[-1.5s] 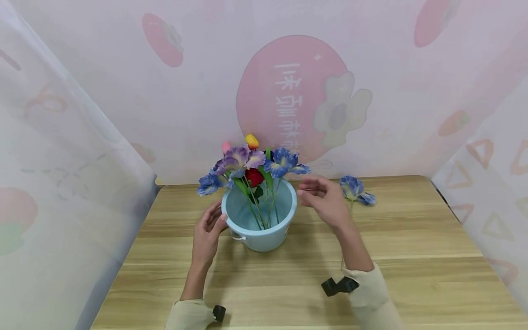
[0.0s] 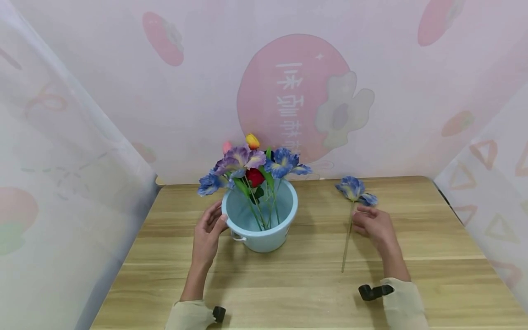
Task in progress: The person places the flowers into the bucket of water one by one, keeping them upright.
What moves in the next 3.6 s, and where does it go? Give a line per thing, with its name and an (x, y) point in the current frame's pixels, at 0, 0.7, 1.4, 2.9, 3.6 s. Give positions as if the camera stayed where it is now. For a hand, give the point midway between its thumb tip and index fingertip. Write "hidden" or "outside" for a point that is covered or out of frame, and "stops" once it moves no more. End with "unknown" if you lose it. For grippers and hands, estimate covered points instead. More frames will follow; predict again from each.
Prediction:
blue iris flower: (354, 192) (351, 192) (355, 171) (310, 111) (287, 104)
right hand: (343, 211) (339, 215) (340, 202) (294, 157) (273, 151)

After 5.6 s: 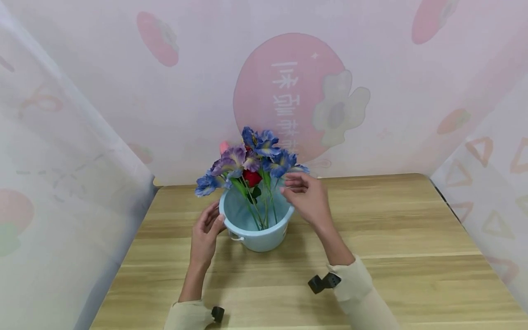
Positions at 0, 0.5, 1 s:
right hand: (274, 182) (296, 189) (306, 194)

